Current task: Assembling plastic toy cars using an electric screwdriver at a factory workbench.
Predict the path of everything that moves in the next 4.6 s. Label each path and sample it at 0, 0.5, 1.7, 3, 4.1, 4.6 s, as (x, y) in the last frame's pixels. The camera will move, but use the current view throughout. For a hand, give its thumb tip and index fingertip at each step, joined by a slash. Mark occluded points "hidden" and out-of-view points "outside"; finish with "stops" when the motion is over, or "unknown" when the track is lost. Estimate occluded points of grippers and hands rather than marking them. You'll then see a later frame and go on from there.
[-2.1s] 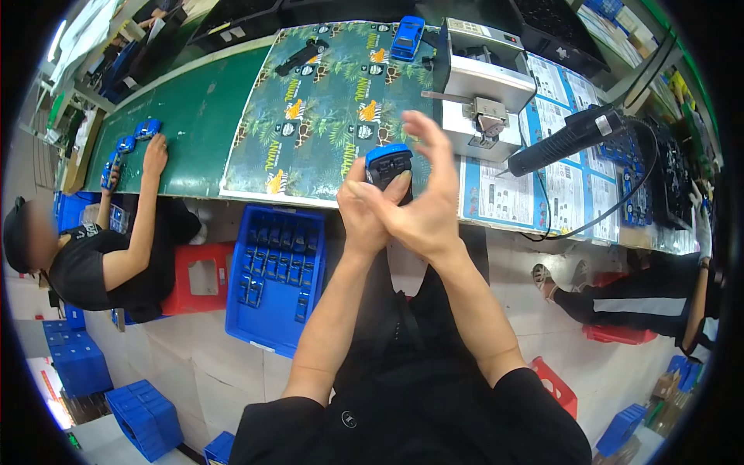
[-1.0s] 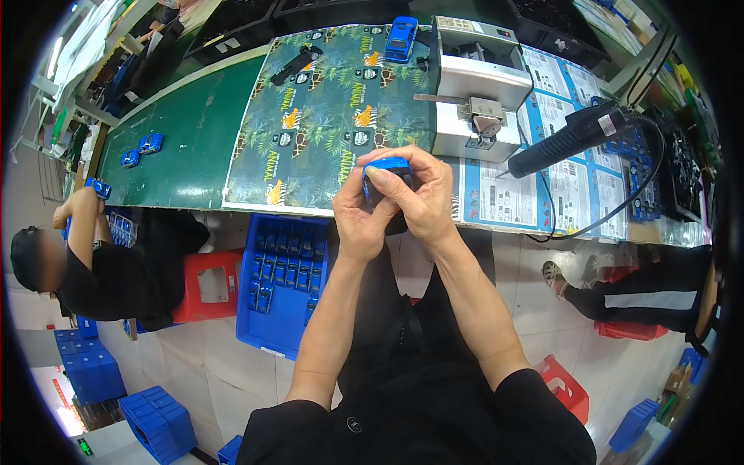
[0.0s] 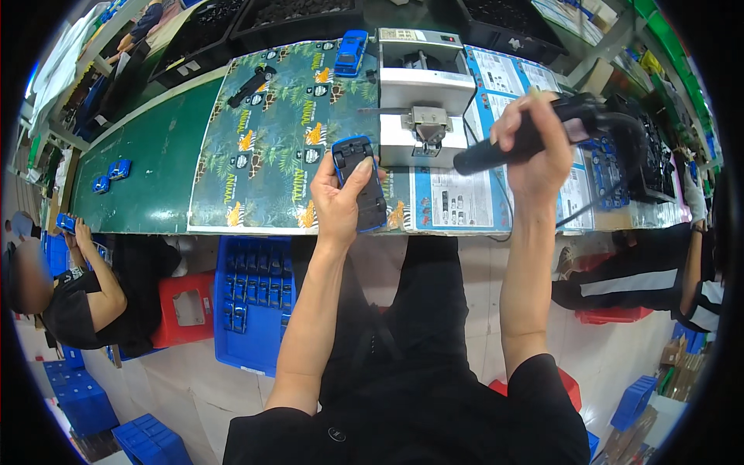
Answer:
black electric screwdriver: (529, 136) (482, 79) (454, 132) (524, 104) (472, 127) (452, 130)
right hand: (536, 102)/(524, 103) (431, 38)/(438, 58) (443, 99)/(430, 97) (551, 70)/(523, 66) (504, 90)/(470, 86) (443, 99)/(430, 100)

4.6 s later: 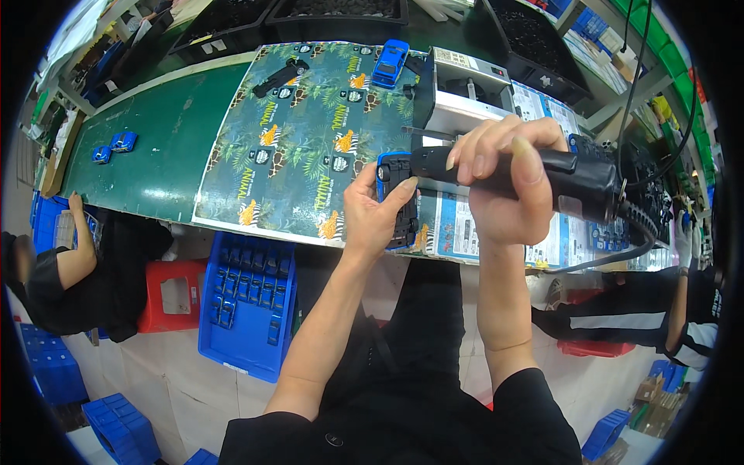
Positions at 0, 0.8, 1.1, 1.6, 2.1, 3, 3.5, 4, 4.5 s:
blue toy car: (398, 200) (407, 203) (397, 201) (381, 191) (382, 189) (385, 191) (376, 189) (343, 163) (170, 149)
black electric screwdriver: (515, 176) (542, 206) (582, 181) (540, 191) (511, 226) (501, 245) (559, 223) stops
left hand: (416, 184)/(409, 168) (425, 198)/(411, 173) (417, 217)/(401, 175) (401, 197)/(380, 162) (404, 194)/(385, 159) (407, 193)/(389, 162) (340, 161)/(379, 154) (343, 186)/(349, 150) (180, 190)/(159, 180)
right hand: (522, 148)/(507, 145) (588, 210)/(556, 182) (581, 149)/(573, 145) (550, 151)/(533, 159) (511, 204)/(496, 204) (456, 262)/(462, 231) (549, 197)/(552, 198) stops

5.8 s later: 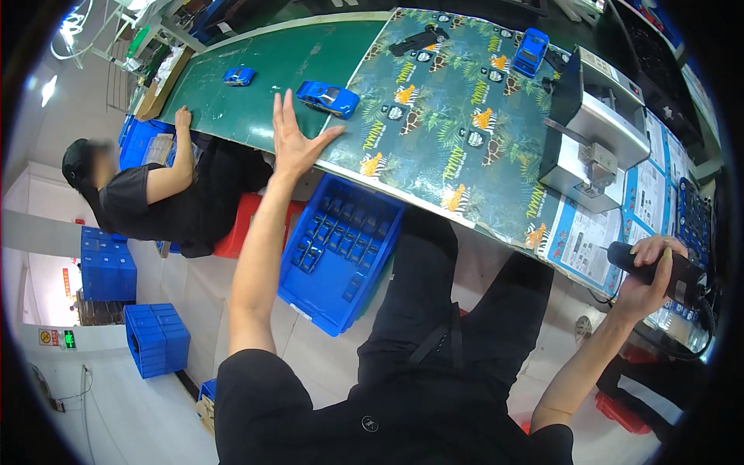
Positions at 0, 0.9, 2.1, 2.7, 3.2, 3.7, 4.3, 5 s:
blue toy car: (327, 99) (435, 131) (278, 212) (304, 213) (393, 230) (486, 230) (479, 197) (472, 174)
black electric screwdriver: (654, 269) (658, 265) (656, 261) (657, 266) (611, 279) (591, 284) (594, 296) (597, 292)
left hand: (339, 130)/(289, 90) (426, 143)/(428, 104) (259, 225)/(282, 208) (277, 218)/(310, 200) (363, 236)/(410, 204) (459, 241)/(499, 206) (435, 190)/(499, 182) (419, 167)/(493, 160)
right hand: (663, 255)/(665, 241) (675, 253)/(672, 242) (673, 253)/(669, 243) (671, 254)/(668, 249) (571, 283)/(572, 221) (538, 285)/(562, 209) (533, 305)/(562, 219) (538, 311)/(544, 240)

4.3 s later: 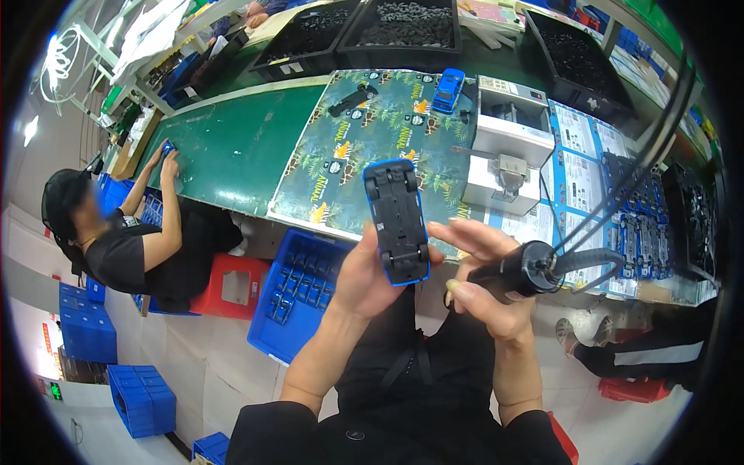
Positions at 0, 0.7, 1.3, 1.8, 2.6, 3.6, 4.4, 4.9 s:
blue toy car: (398, 222) (389, 205) (295, 336) (315, 327) stops
black electric screwdriver: (507, 274) (508, 270) (587, 286) (565, 285) (652, 343) (597, 188) (543, 207) (525, 215)
blue toy car: hidden hidden hidden hidden (614, 224) (423, 232) (443, 235) (442, 236)
left hand: (360, 222)/(413, 207) (344, 206)/(402, 191) (304, 340)/(294, 338) (307, 336)/(301, 327) (626, 231)/(600, 222) (424, 202)/(434, 201) (459, 213)/(458, 204) (460, 216)/(459, 208)
right hand: (452, 294)/(458, 221) (458, 298)/(448, 240) (623, 264)/(608, 228) (610, 259)/(588, 224) (633, 362)/(641, 328) (591, 163)/(589, 151) (563, 186)/(548, 177) (491, 190)/(514, 186)

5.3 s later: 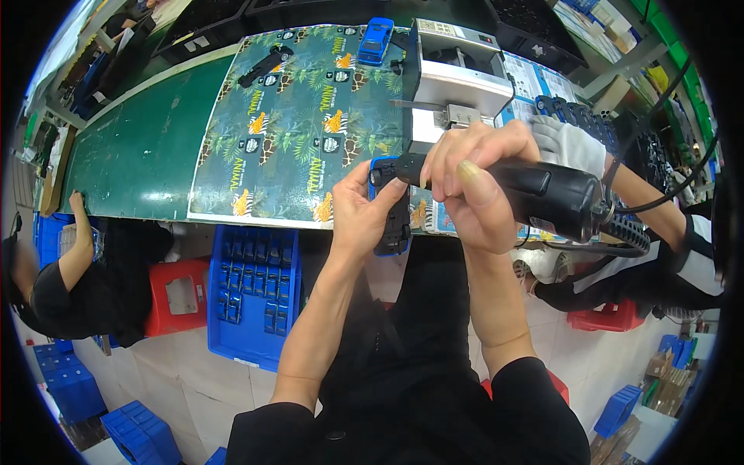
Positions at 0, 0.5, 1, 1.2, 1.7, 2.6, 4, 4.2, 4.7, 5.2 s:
black electric screwdriver: (500, 188) (594, 151) (535, 87) (556, 152) (498, 183) (535, 206) (573, 223) (579, 224) (635, 244) (555, 116)
blue toy car: (391, 206) (353, 174) (355, 175) (367, 175) (364, 177) (365, 176) hidden hidden hidden hidden
blue toy car: hidden hidden hidden hidden hidden hidden (535, 121) (536, 123) (480, 176) (380, 202)
left hand: (407, 178)/(404, 169) (341, 155)/(346, 137) (368, 172)/(358, 143) (378, 171)/(366, 146) (377, 175)/(367, 150) (353, 144)/(365, 143) (553, 120)/(520, 100) (550, 129)/(530, 111) (483, 139)/(491, 138) (385, 173)/(386, 169)
right hand: (446, 173)/(477, 163) (617, 121)/(596, 113) (483, 59)/(494, 67) (556, 108)/(542, 118) (450, 176)/(460, 175) (502, 194)/(501, 189) (561, 229)/(565, 222) (567, 233)/(572, 222) (640, 233)/(632, 224) (509, 80)/(514, 101)

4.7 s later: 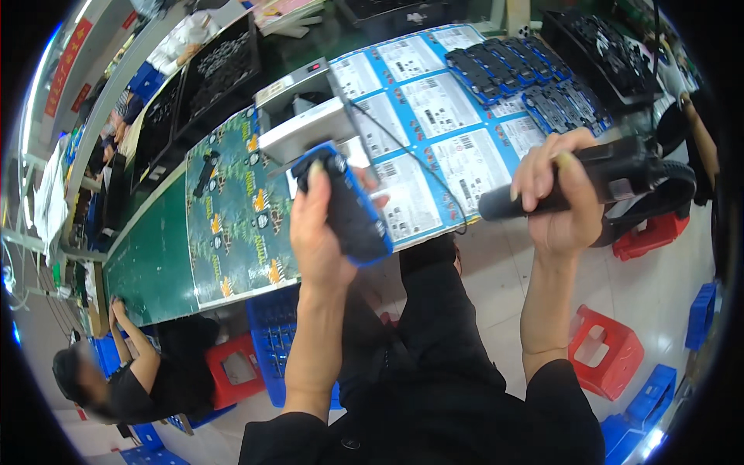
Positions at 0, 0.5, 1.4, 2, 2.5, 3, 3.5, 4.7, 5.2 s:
black electric screwdriver: (570, 180) (313, 135) (301, 220) (312, 238) (339, 188) (297, 125) (294, 215) (392, 183) (412, 158)
blue toy car: (343, 205) (309, 251) (323, 249) (325, 253) (303, 244) (296, 225) (299, 225) (271, 202) (281, 230)
left hand: (323, 175)/(343, 163) (299, 228)/(305, 222) (320, 226)/(321, 215) (328, 233)/(319, 219) (308, 236)/(287, 207) (304, 224)/(287, 196) (308, 222)/(293, 197) (290, 208)/(266, 185) (286, 254)/(254, 219)
right hand: (569, 163)/(555, 156) (263, 141)/(283, 149) (281, 204)/(284, 195) (291, 247)/(310, 219) (355, 147)/(333, 152) (256, 128)/(275, 124) (276, 202)/(280, 202) (364, 172)/(370, 162) (397, 135)/(401, 134)

